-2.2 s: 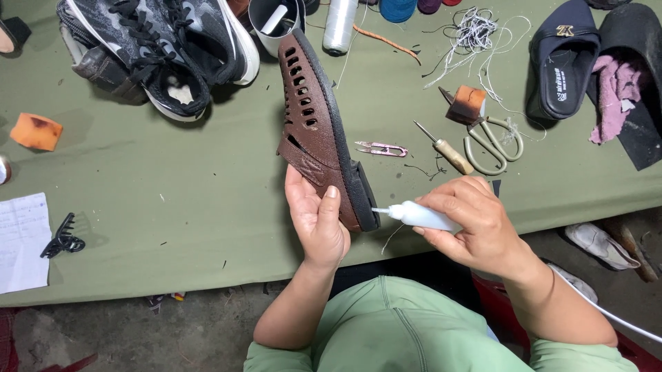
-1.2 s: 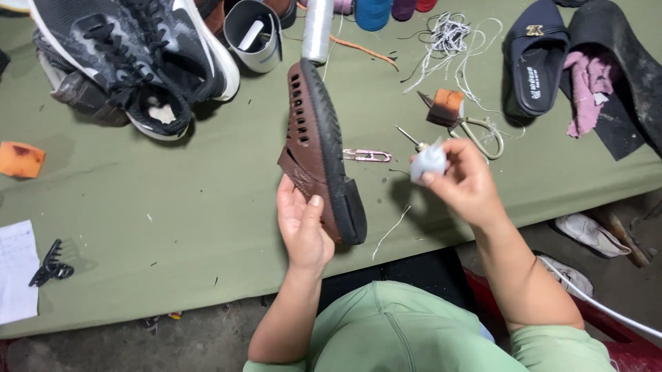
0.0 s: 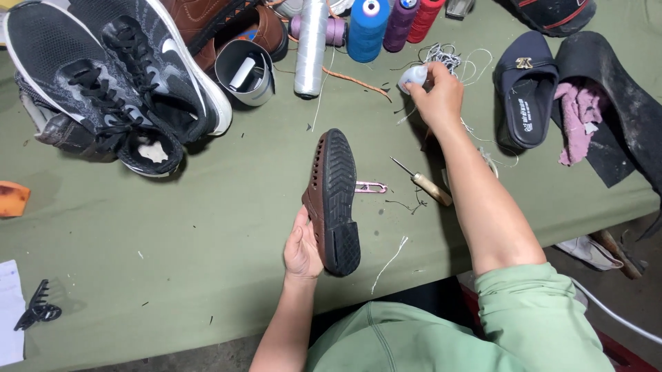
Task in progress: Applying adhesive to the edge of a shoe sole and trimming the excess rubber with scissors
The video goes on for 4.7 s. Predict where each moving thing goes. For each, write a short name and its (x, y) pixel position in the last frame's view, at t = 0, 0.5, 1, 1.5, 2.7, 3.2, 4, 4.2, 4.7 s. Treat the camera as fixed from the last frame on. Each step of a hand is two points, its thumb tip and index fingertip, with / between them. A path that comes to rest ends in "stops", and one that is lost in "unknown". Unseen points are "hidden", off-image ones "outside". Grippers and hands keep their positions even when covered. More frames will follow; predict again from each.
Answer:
brown leather shoe with black sole: (334, 203) (335, 202) (333, 202) (331, 199) (302, 198) (298, 201) (300, 202) (299, 202) (306, 203)
pink thread snips: (370, 187) (370, 187) (370, 187) (370, 187) (390, 258) (375, 269) stops
left hand: (300, 227)/(312, 199) (303, 227)/(315, 197) (303, 227)/(314, 197) (313, 227)/(307, 199) (310, 244)/(274, 214) (313, 246)/(269, 220) (313, 249)/(272, 221) (311, 253)/(269, 222) (318, 252)/(278, 222)
right hand: (408, 85)/(420, 75) (398, 79)/(413, 65) (400, 84)/(416, 64) (392, 176)/(396, 165) (401, 266)/(390, 239) (385, 272)/(374, 252) (386, 278)/(373, 261) (391, 275)/(378, 257) (385, 277)/(375, 260)

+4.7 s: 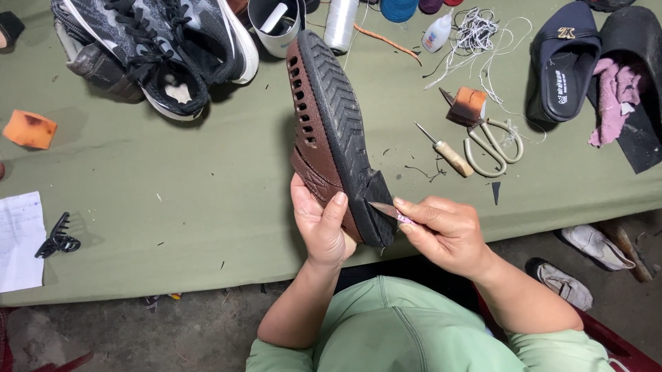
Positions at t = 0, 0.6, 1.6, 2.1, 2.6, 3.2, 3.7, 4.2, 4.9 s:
brown leather shoe with black sole: (334, 139) (332, 139) (330, 141) (333, 145) (338, 144) (347, 144) (342, 144) (332, 143) (337, 150)
pink thread snips: (396, 214) (397, 220) (406, 229) (408, 230) (414, 221) (406, 221) (418, 206) (406, 187) (410, 129)
left hand: (342, 190)/(304, 157) (334, 180)/(302, 150) (318, 164)/(301, 148) (314, 164)/(305, 150) (317, 165)/(318, 148) (324, 165)/(334, 152) (322, 164)/(330, 151) (325, 185)/(339, 169) (334, 198)/(341, 167)
right hand: (404, 223)/(396, 205) (406, 231)/(400, 214) (408, 236)/(403, 221) (411, 238)/(406, 221) (415, 230)/(410, 212) (408, 228)/(402, 212) (416, 219)/(413, 197) (387, 199)/(377, 198) (402, 146)/(413, 123)

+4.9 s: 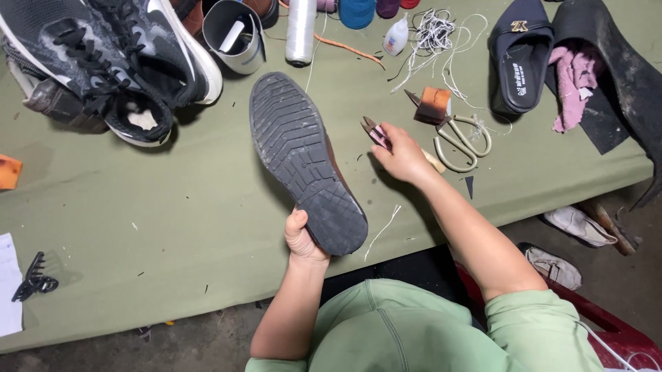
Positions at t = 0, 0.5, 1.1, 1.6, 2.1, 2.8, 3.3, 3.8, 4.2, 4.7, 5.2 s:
brown leather shoe with black sole: (306, 163) (286, 164) (294, 168) (281, 173) hidden hidden hidden hidden hidden hidden hidden
large scissors with pale green handles: (451, 132) (451, 125) (468, 144) (459, 166) (408, 221) (384, 223) (383, 222) (386, 224) (388, 223) (389, 224) (410, 217)
left hand: (308, 211)/(312, 179) (293, 209)/(300, 178) (304, 220)/(313, 187) (303, 229)/(305, 193) unknown
right hand: (374, 151)/(383, 126) (456, 151)/(461, 131) (492, 161)/(499, 147) (471, 186)/(470, 167) (413, 282)/(408, 215) (386, 279)/(394, 211) (382, 276)/(395, 211) (386, 276)/(403, 219) (384, 273)/(407, 220) (387, 275)/(410, 225) (414, 268)/(410, 215)

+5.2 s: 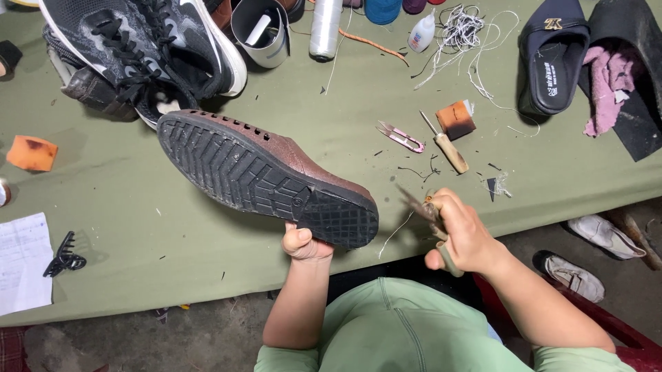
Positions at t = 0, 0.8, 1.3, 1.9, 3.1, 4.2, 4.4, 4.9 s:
brown leather shoe with black sole: hidden hidden hidden hidden (266, 183) (253, 191) stops
large scissors with pale green handles: (432, 218) (407, 224) (409, 225) (412, 225) (409, 230) (407, 222) stops
right hand: (433, 270)/(429, 217) (401, 280)/(421, 217) (402, 283)/(427, 222) (405, 278)/(433, 226) (403, 285)/(416, 224) (402, 281)/(420, 224) (400, 280)/(422, 226) (403, 280)/(425, 230)

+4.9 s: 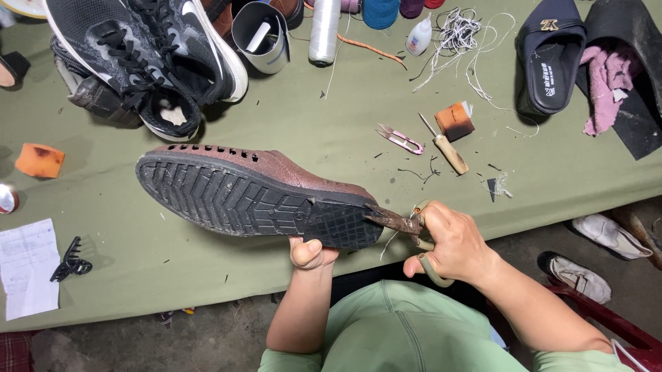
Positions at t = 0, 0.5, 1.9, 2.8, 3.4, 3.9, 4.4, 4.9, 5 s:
brown leather shoe with black sole: (259, 195) (258, 196) (263, 190) (262, 191) (264, 197) (282, 188) (292, 184) (250, 208) (248, 210)
large scissors with pale green handles: (410, 225) (411, 226) (417, 222) (418, 223) (420, 223) (437, 217) (419, 227) (408, 228) (407, 228)
left hand: (297, 226)/(290, 187) (299, 225)/(291, 186) (301, 226)/(292, 187) (305, 225)/(295, 187) (327, 234)/(314, 183) (328, 239)/(317, 190) (327, 232)/(320, 185) (323, 251)/(301, 200) (325, 253)/(300, 204)
right hand: (403, 282)/(425, 231) (404, 278)/(429, 233) (405, 260)/(438, 230) (414, 271)/(436, 216) (412, 274)/(442, 224) (428, 263)/(439, 223) (418, 277)/(428, 224) (400, 283)/(414, 228) (396, 283)/(412, 229)

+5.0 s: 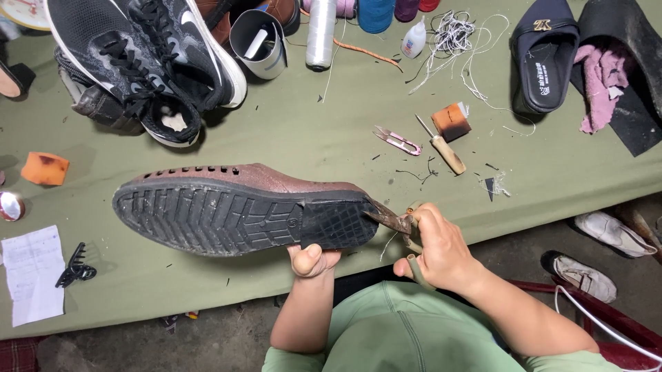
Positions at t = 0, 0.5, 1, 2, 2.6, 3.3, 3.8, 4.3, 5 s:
brown leather shoe with black sole: (246, 209) (245, 211) (250, 210) (260, 200) (307, 183) (305, 180) (304, 179) (304, 178) (317, 180)
large scissors with pale green handles: (403, 224) (399, 226) (399, 228) (404, 224) (418, 181) (423, 178) (426, 175) stops
left hand: (323, 251)/(298, 202) (325, 250)/(295, 201) (322, 251)/(294, 201) (326, 241)/(302, 194) (329, 220)/(323, 187) (317, 217)/(313, 189) (310, 214)/(309, 189) (308, 212)/(308, 190) (309, 217)/(321, 196)
right hand: (394, 278)/(409, 226) (389, 284)/(411, 231) (393, 286)/(411, 235) (399, 257)/(409, 236) (419, 198)/(435, 180) (421, 195)/(438, 180) (422, 191)/(440, 178) stops

